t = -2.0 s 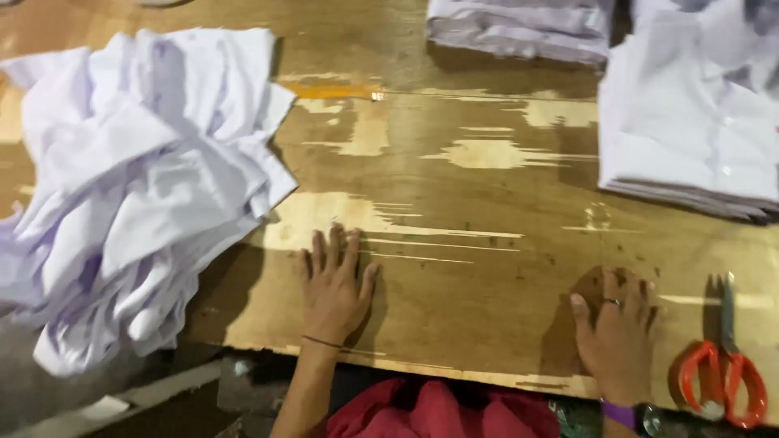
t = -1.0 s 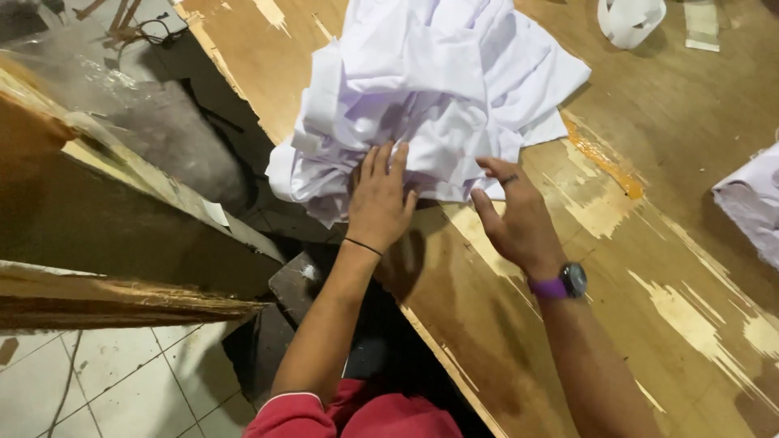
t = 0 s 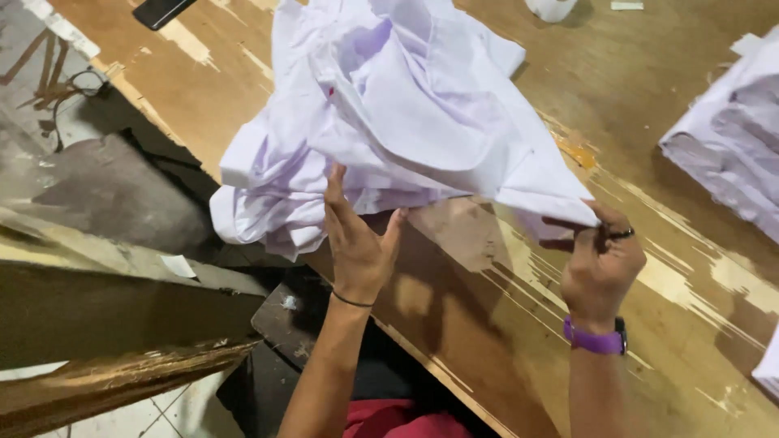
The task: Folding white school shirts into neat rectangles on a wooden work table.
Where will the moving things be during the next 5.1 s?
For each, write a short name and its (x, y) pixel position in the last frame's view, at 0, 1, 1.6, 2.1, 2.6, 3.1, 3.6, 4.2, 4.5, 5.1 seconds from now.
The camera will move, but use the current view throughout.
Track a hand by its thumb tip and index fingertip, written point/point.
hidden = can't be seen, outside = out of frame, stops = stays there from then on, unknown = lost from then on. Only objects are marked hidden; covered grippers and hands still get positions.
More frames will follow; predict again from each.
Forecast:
white school shirt with pocket badge: (432, 122) (588, 284) (570, 324) (554, 320) (587, 329) (555, 318) (614, 365) (552, 312) (598, 328) (611, 347)
left hand: (402, 206)/(339, 169) (517, 326)/(532, 332) (601, 398)/(644, 367) (482, 170)/(473, 163) (468, 281)/(459, 253) (450, 398)/(478, 399) (482, 352)/(464, 310) (446, 259)/(432, 236) (527, 362)/(546, 348) outside
right hand: (586, 222)/(584, 205) outside/(736, 433) (766, 369)/outside outside/(736, 430) outside outside/(669, 429) outside (664, 372)/(669, 365) outside outside

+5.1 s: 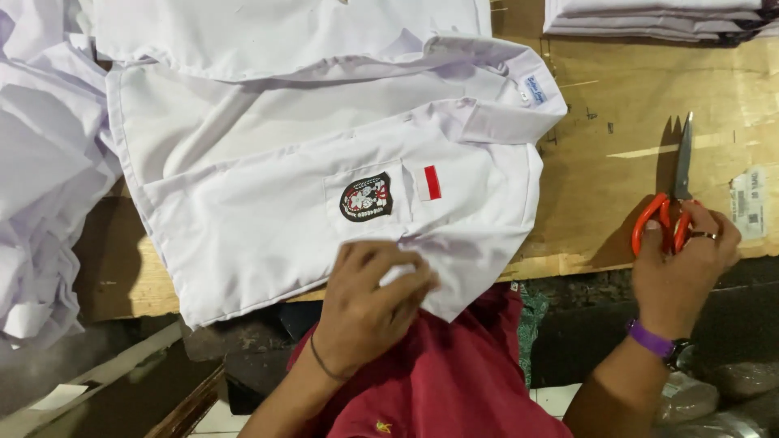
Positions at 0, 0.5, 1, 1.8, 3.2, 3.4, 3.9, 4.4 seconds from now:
white school shirt with pocket badge: (335, 152) (326, 168) (326, 176) (329, 175) (328, 163) (331, 161) (315, 159) (310, 165)
left hand: (437, 278)/(429, 277) (218, 303)/(193, 309) (222, 301)/(193, 313) (184, 256)/(147, 238) (154, 194)/(143, 198) (159, 194)/(140, 192) (177, 271)/(173, 276) (211, 315)/(198, 314)
right hand: (654, 227)/(682, 207) (499, 258)/(521, 257) (553, 228)/(547, 233) (520, 155)/(534, 122) (481, 106)/(497, 98) (476, 109)/(493, 105) (417, 203)/(416, 170) (171, 203)/(141, 199)

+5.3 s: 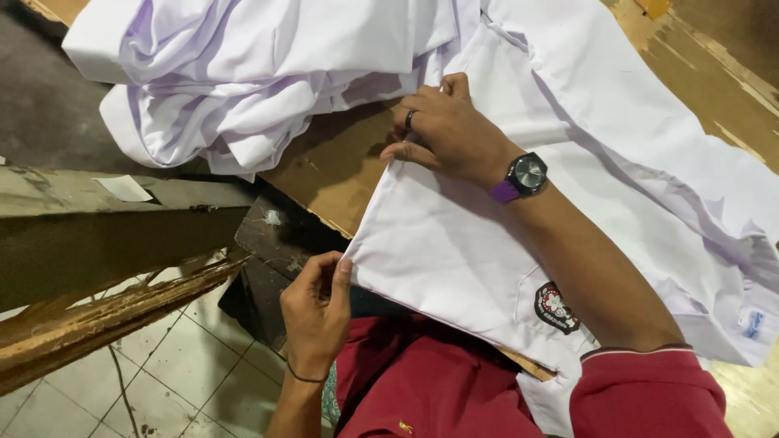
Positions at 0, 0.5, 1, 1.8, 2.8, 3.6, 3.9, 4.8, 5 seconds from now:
white school shirt with pocket badge: (548, 219) (548, 218) (558, 216) (579, 242) (590, 241) (595, 248) (603, 243) stops
left hand: (347, 265)/(350, 259) (355, 248)/(358, 245) (352, 260)/(341, 246) (511, 281)/(512, 228) (564, 338)/(570, 281) (489, 246)/(473, 189) (600, 321)/(602, 271) (447, 218)/(449, 162) (446, 214)/(443, 155)
right hand: (383, 158)/(401, 136) (394, 169)/(408, 150) (429, 169)/(434, 144) (554, 314)/(599, 284) (530, 332)/(596, 282) (564, 321)/(606, 288) stops

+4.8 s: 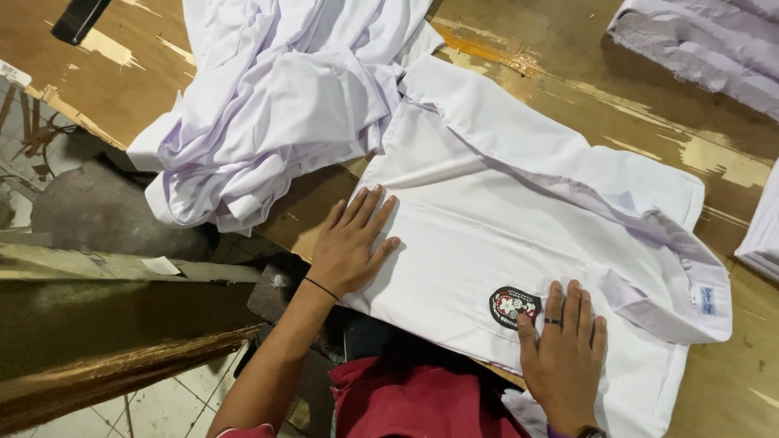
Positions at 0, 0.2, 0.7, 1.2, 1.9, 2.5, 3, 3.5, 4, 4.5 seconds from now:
white school shirt with pocket badge: (523, 237) (524, 237) (520, 239) (532, 224) (527, 232) (520, 225) (518, 226) (519, 220) stops
left hand: (397, 240)/(393, 198) (394, 236)/(388, 193) (399, 235)/(389, 190) (403, 224)/(394, 180) (324, 274)/(328, 302) (341, 282)/(344, 288) (334, 290)/(340, 294) (339, 287)/(342, 289) (337, 262)/(334, 273) (330, 259)/(323, 274)
right hand: (524, 318)/(556, 284) (524, 319)/(557, 285) (592, 315)/(605, 282) (601, 296)/(614, 263) (568, 311)/(580, 277) (546, 310)/(563, 270) (551, 301)/(567, 268) (366, 192)/(352, 181) (372, 176)/(388, 170) (373, 174)/(385, 169)

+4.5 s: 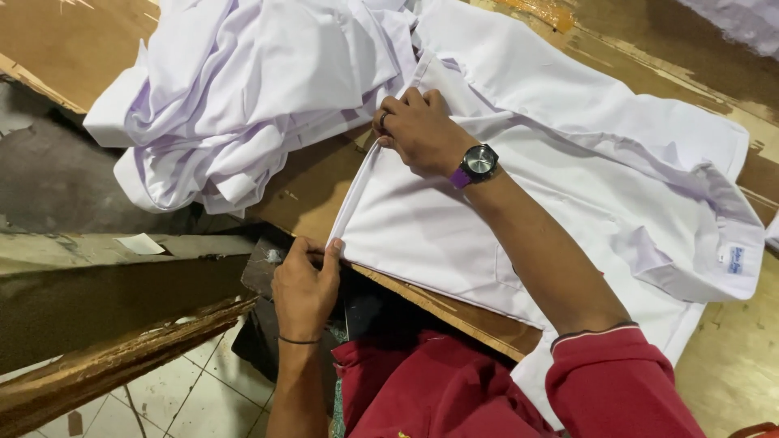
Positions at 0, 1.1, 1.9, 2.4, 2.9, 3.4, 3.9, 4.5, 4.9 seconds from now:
white school shirt with pocket badge: (542, 195) (535, 204) (532, 197) (534, 200) (538, 198) (545, 204) (547, 175) (549, 179) (544, 181)
left hand: (335, 241)/(326, 255) (490, 276)/(465, 214) (436, 194)/(409, 152) (430, 192)/(403, 149) (562, 363)/(571, 303) (572, 328)/(583, 268) (583, 255)/(581, 195) (577, 368)/(594, 304) (571, 371)/(586, 296)
right hand: (378, 142)/(391, 136) (525, 315)/(561, 279) (519, 320)/(568, 279) (517, 322)/(565, 280) (567, 348)/(615, 313) (620, 327)/(652, 299) (626, 278)/(659, 249) (560, 336)/(609, 294) (581, 338)/(620, 303)

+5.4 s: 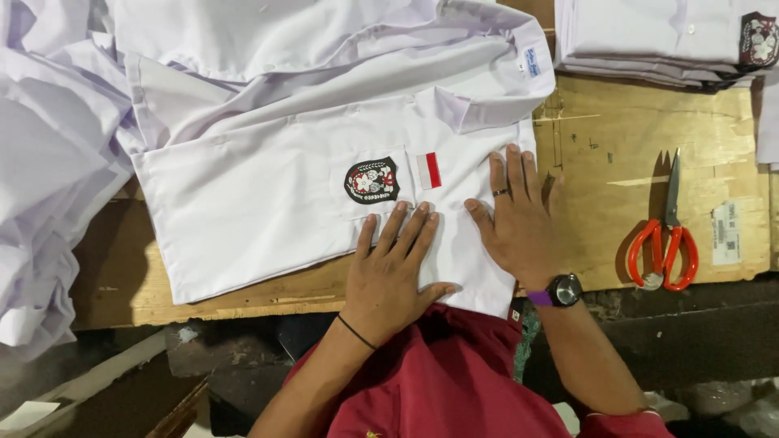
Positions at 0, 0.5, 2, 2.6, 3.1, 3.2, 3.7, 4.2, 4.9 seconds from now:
white school shirt with pocket badge: (341, 124) (343, 130) (352, 133) stops
left hand: (457, 289)/(435, 215) (457, 287)/(435, 217) (349, 318)/(350, 303) (376, 327)/(380, 313) (430, 350)/(438, 325) (412, 354)/(423, 326) (212, 299)/(186, 276) (193, 298)/(190, 313) (189, 301)/(188, 317)
right hand: (468, 200)/(494, 159) (491, 173)/(520, 140) (517, 194)/(547, 164) (517, 190)/(548, 162) (515, 189)/(547, 162) (515, 197)/(550, 163) (504, 244)/(532, 196) (454, 330)/(457, 269) (500, 305)/(484, 292)

